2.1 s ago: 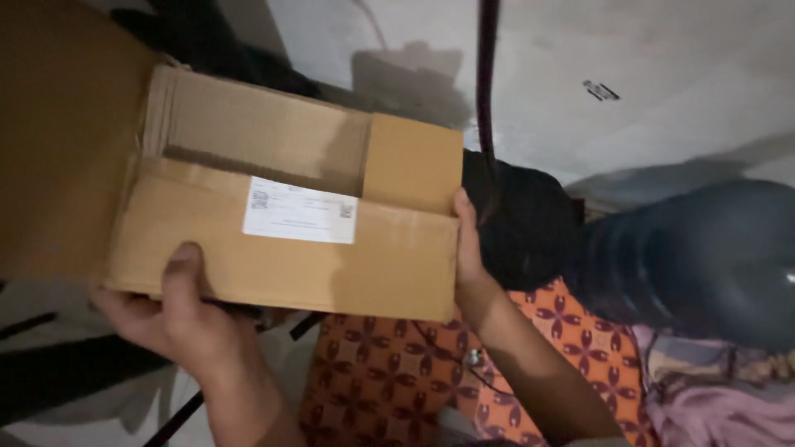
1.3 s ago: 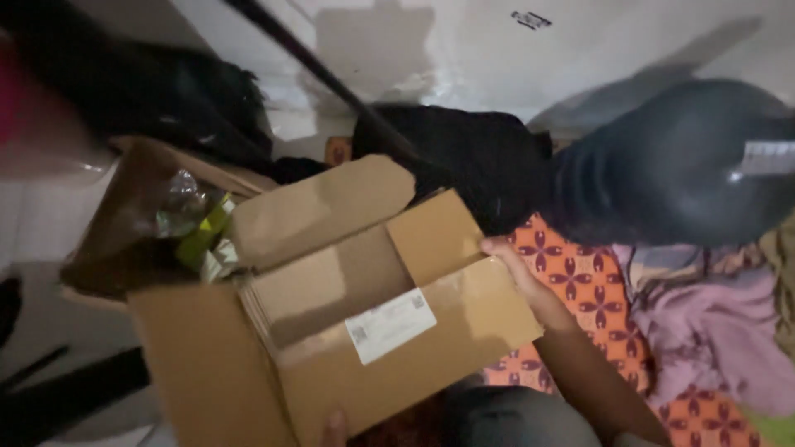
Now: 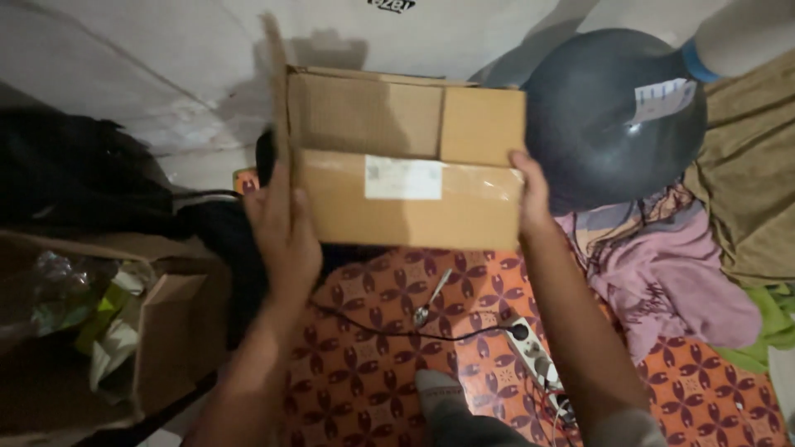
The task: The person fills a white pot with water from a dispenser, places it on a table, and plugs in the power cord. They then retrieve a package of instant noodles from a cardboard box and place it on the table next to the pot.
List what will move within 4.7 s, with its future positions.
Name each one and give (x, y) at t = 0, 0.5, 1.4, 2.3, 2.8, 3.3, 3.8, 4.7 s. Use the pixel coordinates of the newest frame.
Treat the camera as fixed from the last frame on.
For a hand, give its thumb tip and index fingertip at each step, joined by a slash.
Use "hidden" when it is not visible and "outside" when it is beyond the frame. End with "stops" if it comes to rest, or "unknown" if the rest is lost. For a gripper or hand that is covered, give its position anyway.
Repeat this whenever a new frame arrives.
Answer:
cardboard noodle box with white label: (404, 161) (398, 158) (391, 189) (400, 186) (359, 167) (376, 172) (374, 172) (368, 180)
white and red Sedaap noodle packet: hidden hidden (435, 192) (435, 192) (435, 192) (435, 192) (409, 167) (406, 155)
left hand: (295, 195)/(270, 169) (296, 186)/(275, 190) (344, 183)/(339, 153) (324, 132)/(300, 84) (247, 106)/(229, 102) (284, 88)/(264, 97) (266, 80)/(247, 85) (300, 121)/(285, 113)
right hand: (510, 151)/(495, 143) (435, 208)/(445, 152) (429, 246)/(433, 243) (499, 199)/(501, 212) (475, 164)/(478, 175) (502, 203)/(511, 211) (384, 180)/(398, 123) (432, 156)/(434, 128)

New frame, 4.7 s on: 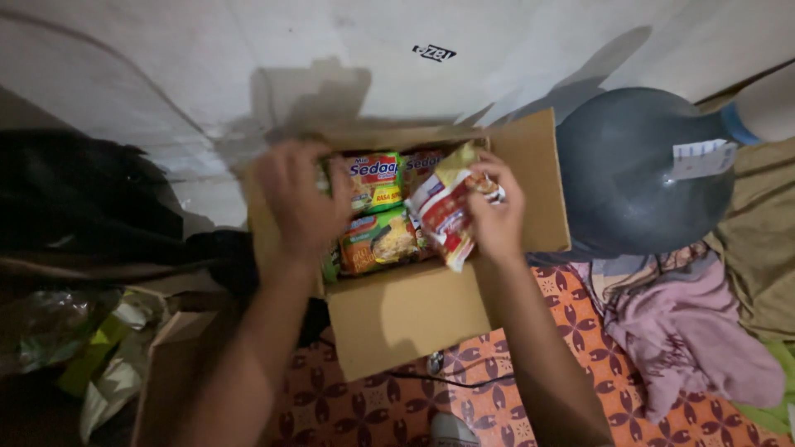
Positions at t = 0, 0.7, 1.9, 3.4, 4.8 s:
white and red Sedaap noodle packet: (455, 202) (431, 229) (477, 437) hidden hidden
orange and red Sedaap noodle packet: (443, 219) (410, 238) (371, 399) hidden hidden
left hand: (338, 162)/(326, 155) (431, 275)/(397, 205) outside/(278, 381) unknown
right hand: (466, 201)/(469, 174) (441, 243)/(436, 202) (483, 387)/(477, 346) unknown

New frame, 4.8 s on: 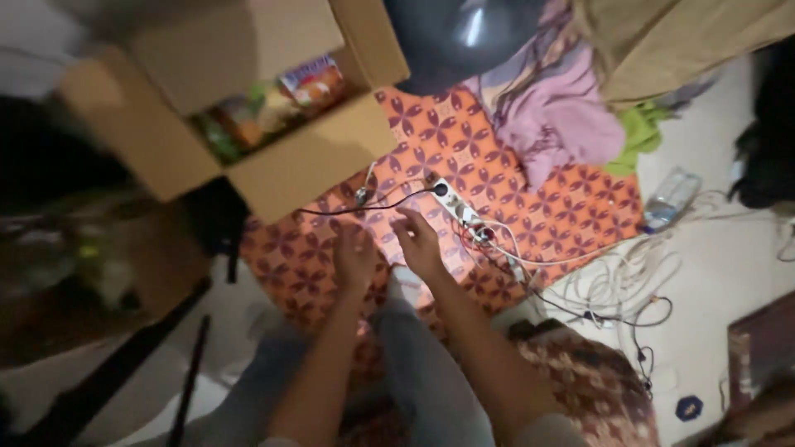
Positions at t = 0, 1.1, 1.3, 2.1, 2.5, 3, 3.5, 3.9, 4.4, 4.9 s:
metal spoon: (365, 185) outside outside outside outside outside stops
left hand: (354, 230)/(355, 231) outside outside outside outside outside outside outside outside outside
right hand: (398, 227)/(399, 212) outside outside outside outside outside outside outside outside outside

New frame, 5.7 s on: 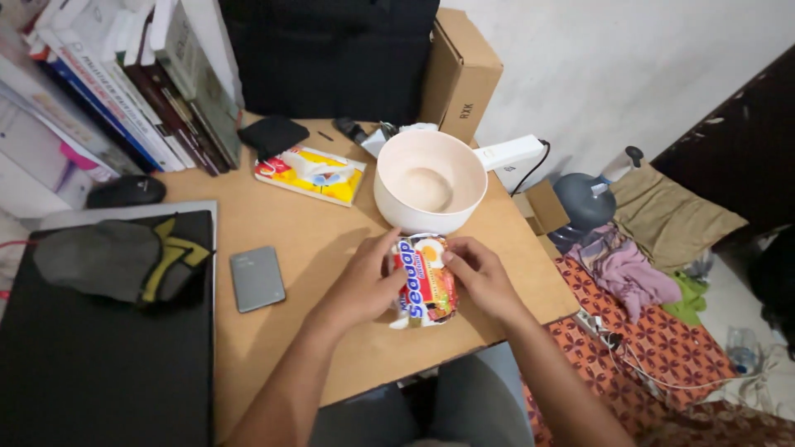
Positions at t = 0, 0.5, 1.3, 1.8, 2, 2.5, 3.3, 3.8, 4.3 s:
white and red Sedaap noodle packet: (422, 279) (415, 275) (417, 301) stops
white electric pot with handle: (430, 180) (430, 180) (401, 191) (374, 201) (371, 202) (373, 201) stops
left hand: (409, 277)/(398, 231) (390, 267)/(390, 232) (340, 228)/(318, 203) (377, 261)/(314, 174) (371, 265)/(306, 180) (373, 261)/(307, 178) (372, 259)/(307, 181) (370, 262)/(310, 184) (354, 292)/(339, 273)
right hand: (439, 257)/(436, 248) (499, 189)/(497, 145) (457, 204)/(455, 171) (455, 208)/(455, 183) (456, 206)/(456, 191) (456, 204)/(452, 188) (455, 202)/(449, 190) (455, 203)/(452, 183) (462, 225)/(460, 203)

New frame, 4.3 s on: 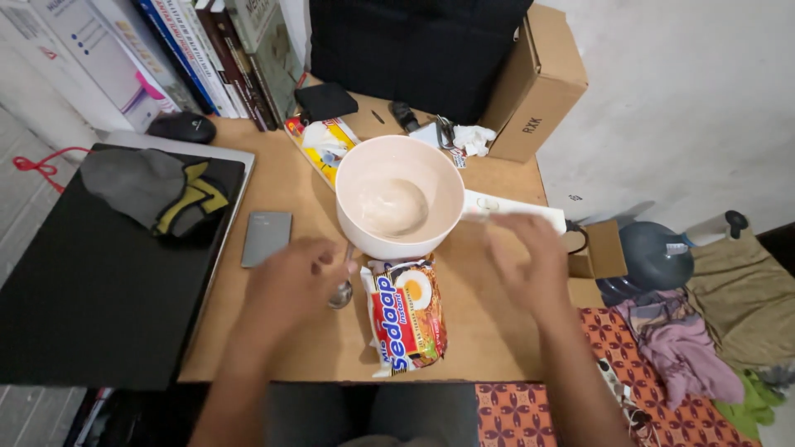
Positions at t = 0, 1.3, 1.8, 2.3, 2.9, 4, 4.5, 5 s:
white and red Sedaap noodle packet: (405, 314) (370, 303) (395, 307) (364, 353) (364, 382) (340, 328) (362, 319) (370, 325)
orange and red Sedaap noodle packet: hidden (307, 310) (306, 281) (296, 283) stops
left hand: (350, 278)/(343, 254) (342, 331)/(313, 301) (293, 315)/(294, 286) (358, 347)/(358, 332) (345, 347)/(343, 353) (285, 296)/(299, 287) (382, 350)/(341, 300) (398, 387)/(358, 306)
right hand: (481, 244)/(485, 220) (372, 335)/(388, 273) (394, 335)/(413, 280) (395, 377)/(412, 332) (408, 348)/(408, 353) (376, 377)/(393, 357) (434, 337)/(431, 337) (407, 348)/(411, 342)

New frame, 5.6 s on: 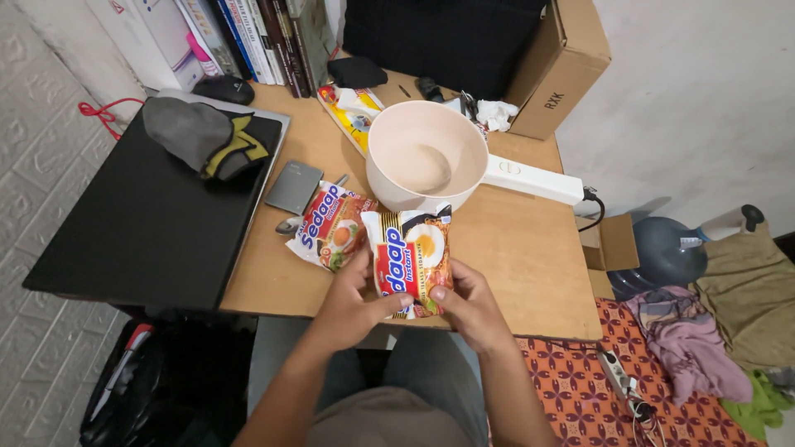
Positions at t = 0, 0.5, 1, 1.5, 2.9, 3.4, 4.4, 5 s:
white and red Sedaap noodle packet: (409, 262) (415, 253) (408, 240) (425, 246) (418, 268) (416, 265) (409, 252) (409, 251)
left hand: (412, 302)/(397, 246) (413, 279)/(400, 230) (411, 263)/(401, 227) (415, 233)/(413, 220) (398, 270)/(396, 241) (401, 256)/(387, 210) (397, 254)/(384, 214) (394, 263)/(391, 235)
right hand: (420, 292)/(416, 263) (416, 281)/(421, 253) (412, 262)/(414, 235) (428, 226)/(430, 204) (485, 225)/(485, 206) (503, 191)/(508, 176) (491, 211)/(491, 205) (421, 266)/(428, 236)

